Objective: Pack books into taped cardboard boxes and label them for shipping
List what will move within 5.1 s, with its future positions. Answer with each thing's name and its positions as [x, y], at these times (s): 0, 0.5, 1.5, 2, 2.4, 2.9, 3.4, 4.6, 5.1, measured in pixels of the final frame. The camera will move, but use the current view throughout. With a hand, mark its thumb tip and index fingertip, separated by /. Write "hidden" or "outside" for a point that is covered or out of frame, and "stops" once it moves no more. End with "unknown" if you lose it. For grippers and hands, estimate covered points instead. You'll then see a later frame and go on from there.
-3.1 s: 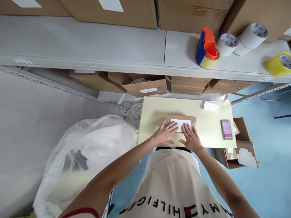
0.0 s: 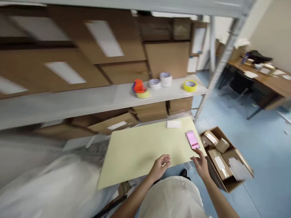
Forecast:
yellow cartoon book: hidden outside outside outside outside hidden hidden [110, 177] [115, 162]
right hand: [193, 157]/[194, 149] [113, 202]/[120, 197] outside outside outside outside unknown

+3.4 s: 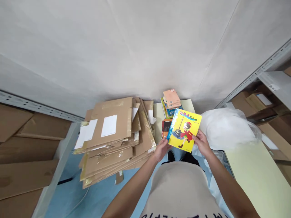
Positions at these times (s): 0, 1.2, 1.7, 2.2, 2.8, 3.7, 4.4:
yellow cartoon book: [184, 130] outside outside outside outside outside outside
left hand: [168, 139]/[173, 138] outside/[279, 191] [286, 182]/[272, 179] outside/[283, 180] outside outside outside/[288, 178]
right hand: [192, 135]/[191, 129] outside outside outside outside outside outside

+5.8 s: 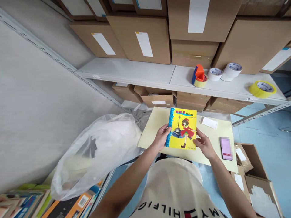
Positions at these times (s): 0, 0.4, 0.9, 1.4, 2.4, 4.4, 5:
yellow cartoon book: [182, 128] [181, 134] [162, 132] [161, 128] [158, 119] stops
left hand: [172, 127]/[174, 125] [176, 144]/[173, 133] [153, 139]/[154, 132] [152, 135]/[152, 129] [149, 124]/[149, 119] [199, 143]/[196, 141] [142, 153]/[143, 147]
right hand: [193, 139]/[193, 127] [191, 139]/[191, 130] [164, 136]/[166, 131] [161, 136]/[167, 130] [163, 129]/[171, 123] unknown

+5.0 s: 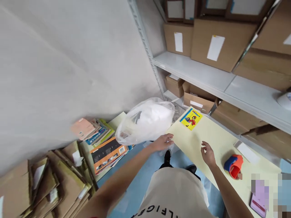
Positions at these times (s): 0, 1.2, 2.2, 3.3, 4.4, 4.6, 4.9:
white foam wrapping sheet: hidden [144, 113] [134, 111] [176, 127] [200, 145] [199, 145] [197, 144]
left hand: [173, 141]/[174, 136] [146, 107]/[149, 107] [142, 108]/[144, 107] [166, 110]/[167, 106] [186, 149]/[190, 139] [186, 150]/[189, 139] [186, 148]/[187, 137]
right hand: [202, 147]/[201, 142] [163, 112]/[164, 109] [155, 96]/[159, 98] [220, 140]/[225, 144] [206, 160]/[212, 152] [203, 160]/[209, 151] [203, 157]/[209, 151]

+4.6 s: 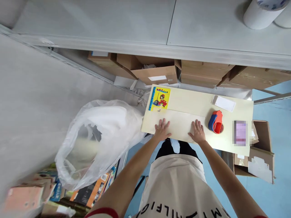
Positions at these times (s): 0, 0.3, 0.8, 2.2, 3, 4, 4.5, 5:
yellow cartoon book: [160, 99] [160, 99] [157, 99] [191, 127] [192, 130] [178, 123] [178, 121] [182, 123]
white foam wrapping sheet: [179, 125] [176, 126] [168, 125] [168, 125] [171, 128] [177, 125] [177, 124] [181, 125]
left hand: [171, 134]/[169, 122] [169, 133]/[166, 122] [153, 105]/[153, 104] [182, 132]/[181, 127] [185, 142]/[185, 129] unknown
right hand: [189, 132]/[192, 122] [189, 131]/[192, 122] [165, 108]/[166, 104] [197, 136]/[196, 133] [196, 134]/[200, 132] [181, 126]/[177, 125] [177, 131]/[178, 126] [188, 129]/[189, 127]

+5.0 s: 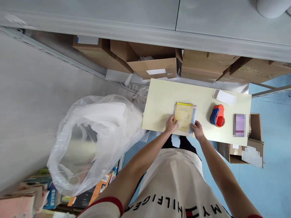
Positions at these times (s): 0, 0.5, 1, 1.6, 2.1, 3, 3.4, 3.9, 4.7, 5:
yellow cartoon book: [185, 118] [181, 117] [173, 116] [169, 112] [160, 96] [161, 95] [161, 95] hidden hidden hidden
white foam wrapping sheet: [184, 120] [181, 120] [173, 119] [169, 115] [160, 99] [162, 97] [162, 97] hidden hidden hidden
left hand: [177, 120]/[176, 116] [179, 121]/[179, 117] [166, 114]/[165, 114] [161, 120]/[159, 116] [153, 107]/[152, 103] [159, 149]/[157, 143] [136, 205]/[131, 198] unknown
right hand: [191, 124]/[191, 122] [178, 125]/[182, 121] [177, 126]/[182, 119] [175, 124]/[178, 117] [167, 111]/[170, 103] [172, 137]/[172, 132] [141, 181]/[143, 169] outside outside outside

